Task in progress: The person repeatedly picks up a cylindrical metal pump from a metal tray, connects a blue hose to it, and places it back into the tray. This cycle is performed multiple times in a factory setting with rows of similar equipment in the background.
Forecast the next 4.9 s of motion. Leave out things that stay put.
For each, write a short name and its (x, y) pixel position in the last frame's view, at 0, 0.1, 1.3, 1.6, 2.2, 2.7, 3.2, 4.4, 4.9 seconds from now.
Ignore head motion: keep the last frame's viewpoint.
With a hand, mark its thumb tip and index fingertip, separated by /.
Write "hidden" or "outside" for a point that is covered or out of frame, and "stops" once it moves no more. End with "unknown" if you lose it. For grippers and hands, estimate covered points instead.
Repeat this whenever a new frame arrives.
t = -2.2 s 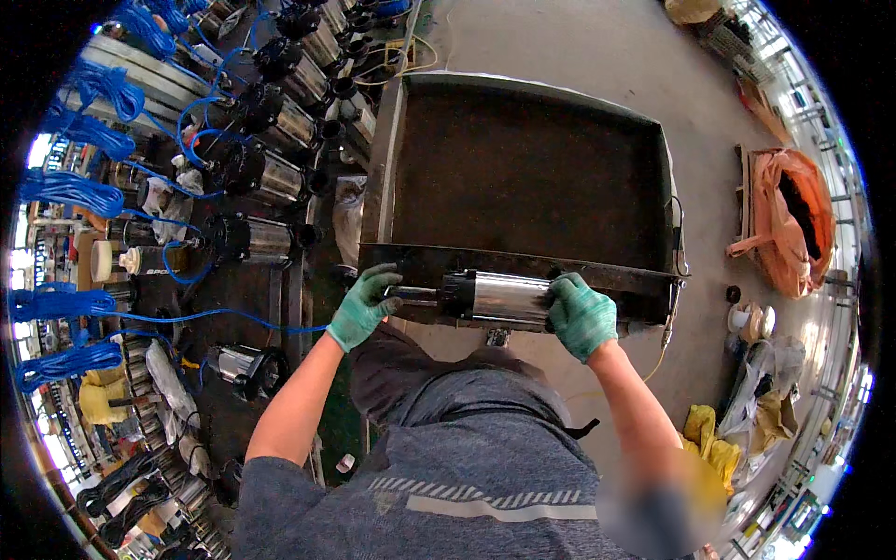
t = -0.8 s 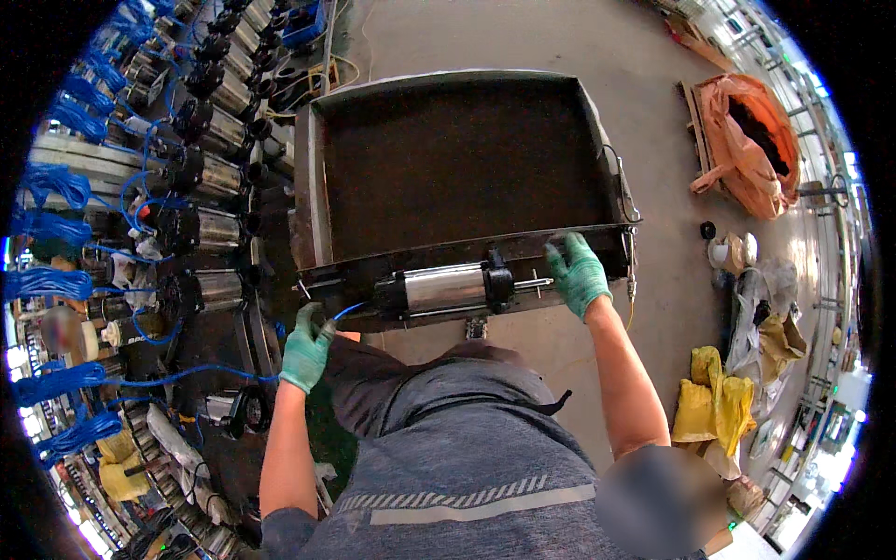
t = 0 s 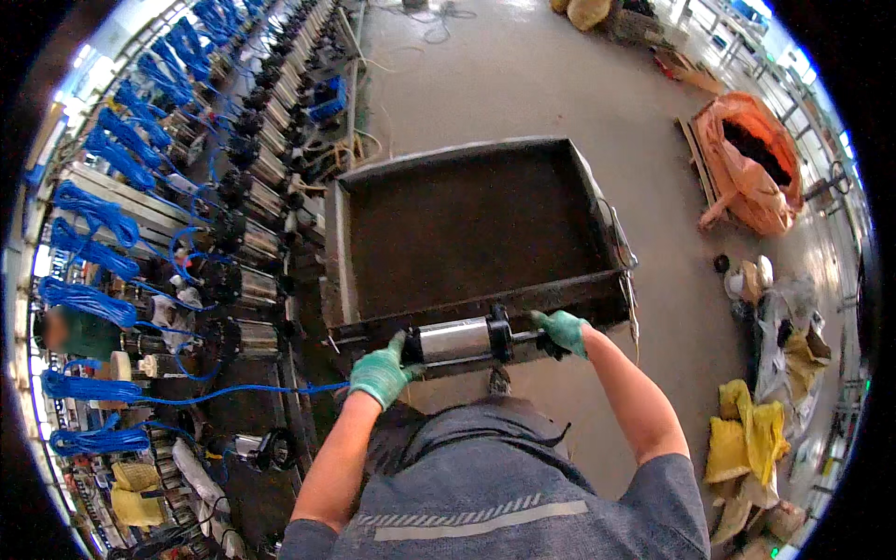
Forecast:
steel pump with black ends and blue cable: (455, 342) (454, 341) (457, 340) (456, 336) (491, 336) (547, 323) (547, 321) (516, 327) (490, 340)
left hand: (420, 368)/(399, 330) (421, 367)/(398, 330) (426, 366)/(401, 329) (422, 363)/(401, 325) (355, 372)/(351, 341) (463, 363)/(466, 331) (463, 365)/(468, 332) (400, 355)/(396, 339) (411, 342)/(404, 327)
right hand: (530, 318)/(542, 342) (531, 325)/(540, 341) (539, 345)/(528, 325) (533, 325)/(523, 315) (626, 310)/(630, 302) (613, 316)/(619, 304) (575, 312)/(578, 302) (565, 313)/(562, 300) (572, 309)/(565, 298)

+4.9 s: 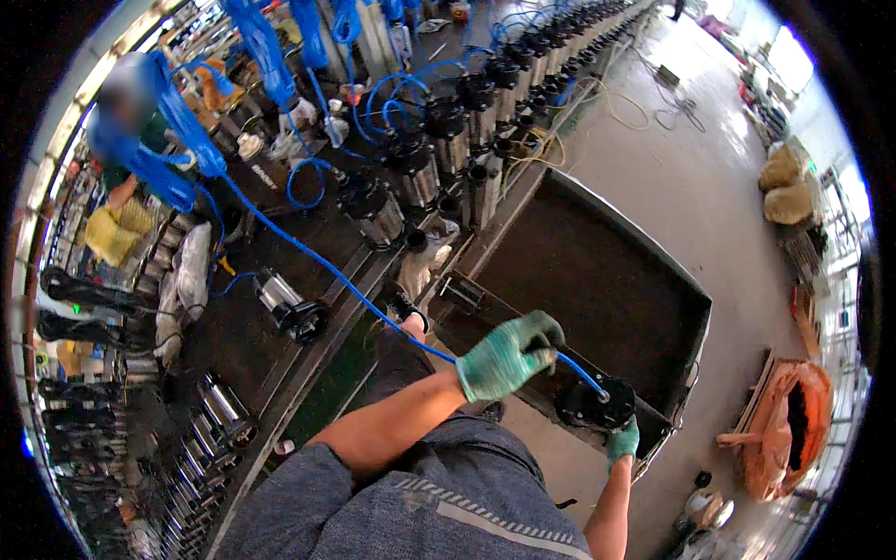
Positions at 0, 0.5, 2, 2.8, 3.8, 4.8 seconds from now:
steel pump with black ends and blue cable: (595, 403) (484, 311) (318, 258) stops
steel pump with black ends and blue cable: (374, 211) (374, 211) (389, 215) (530, 379) (514, 357) (518, 359)
left hand: (552, 357)/(559, 342) (357, 262)/(358, 252) (363, 177)/(379, 188) (473, 319)/(469, 328) (494, 359)/(481, 327) (501, 361)/(483, 326)
right hand: (613, 420)/(615, 408) (542, 343)/(537, 329) (495, 337)/(489, 335) (578, 402)/(586, 389) (635, 456)/(641, 460) (590, 407)/(586, 405)

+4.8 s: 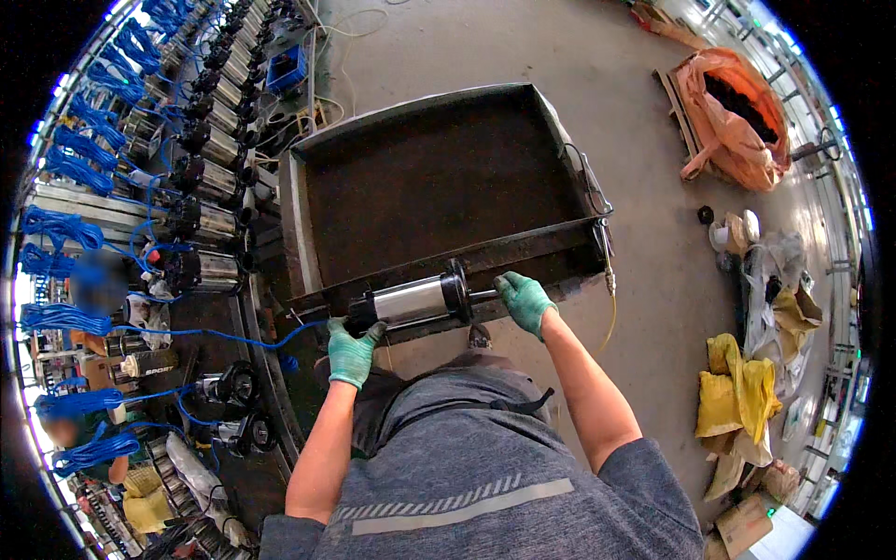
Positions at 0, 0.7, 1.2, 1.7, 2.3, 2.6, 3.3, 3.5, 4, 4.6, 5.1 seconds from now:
air nozzle with yellow hose: (606, 258) (606, 258) (606, 258) (606, 258) (606, 258) (606, 258) (606, 258) (606, 258) (606, 258) (580, 247) (526, 305)
right hand: (497, 280)/(496, 279) (506, 274)/(508, 292) (504, 261)/(498, 284) (505, 277)/(503, 282) (507, 289)/(501, 275) (495, 273)/(493, 276) (492, 277)/(489, 283) (494, 272)/(488, 277) (586, 266)/(602, 258) (560, 238)/(564, 232) (519, 273)/(513, 277)

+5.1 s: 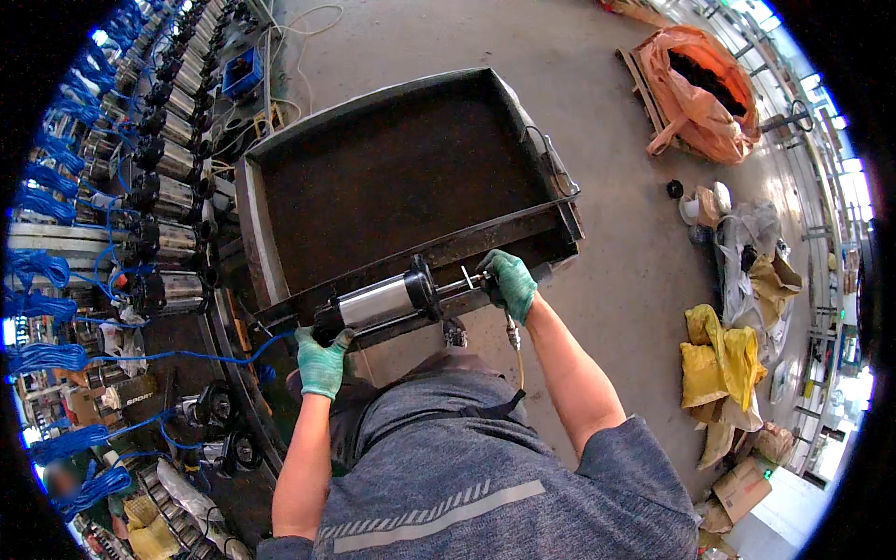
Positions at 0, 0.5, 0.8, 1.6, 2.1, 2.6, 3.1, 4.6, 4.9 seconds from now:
metal T-handle fitting: (273, 323) (273, 323) (273, 323) (273, 323) (275, 328) (274, 334) (289, 339) (303, 333) (305, 333)
air nozzle with yellow hose: (498, 297) (498, 298) (501, 297) (572, 207) (574, 238) stops
left hand: (351, 332)/(318, 324) (354, 332)/(319, 325) (353, 333)/(322, 324) (357, 330)/(328, 321) (259, 320)/(261, 321) (271, 339)/(270, 338) (272, 346)/(282, 342) (300, 337)/(301, 321) (304, 345)/(304, 321)
right hand: (489, 263)/(482, 269) (487, 261)/(483, 272) (489, 267)/(487, 269) (564, 197)/(570, 192) (395, 285)/(401, 273) (401, 281)/(408, 276) stops

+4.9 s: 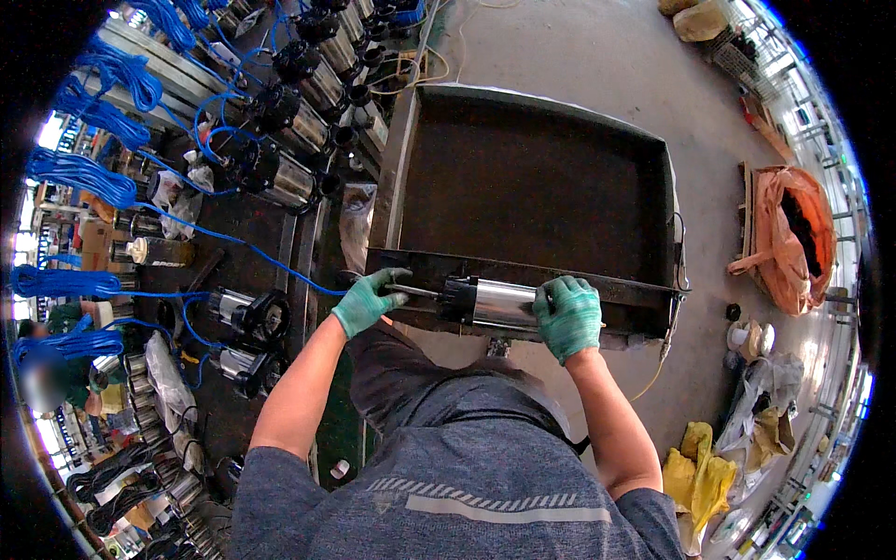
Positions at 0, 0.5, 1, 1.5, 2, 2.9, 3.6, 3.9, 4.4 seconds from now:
left hand: (398, 300)/(406, 277) (407, 302)/(407, 285) (395, 285)/(406, 277) (398, 290)/(407, 282) (392, 302)/(394, 287) (399, 273)/(396, 296) (399, 298)/(399, 285) (393, 307)/(388, 296) (398, 291)/(400, 301)

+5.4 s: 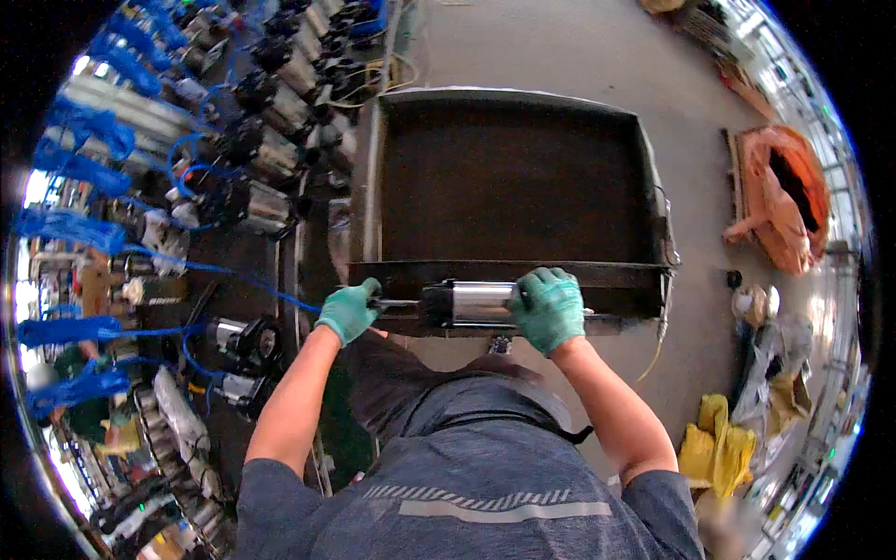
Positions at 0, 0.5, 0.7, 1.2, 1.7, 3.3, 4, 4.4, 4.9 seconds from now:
metal T-handle fitting: (396, 304) (383, 305) (374, 305) (390, 303) stops
air nozzle with yellow hose: (665, 304) (665, 304) (665, 304) (656, 308) (478, 330) (348, 333) (349, 332) (364, 308) (657, 313)
left hand: (377, 306)/(374, 295) (367, 300)/(376, 282) (365, 309)/(355, 276) (407, 308)/(391, 274) (445, 280)/(455, 276) (357, 290)/(361, 304) (362, 292)/(360, 302) (334, 266)/(341, 262) (429, 263)/(426, 246)
right hand: (514, 293)/(522, 292) (505, 292)/(514, 289) (584, 280)/(590, 265) (645, 300)/(640, 303) (482, 347)/(476, 327) (525, 290)/(527, 286) (524, 289)/(526, 287) (516, 318)/(514, 297) (646, 330)/(653, 325)

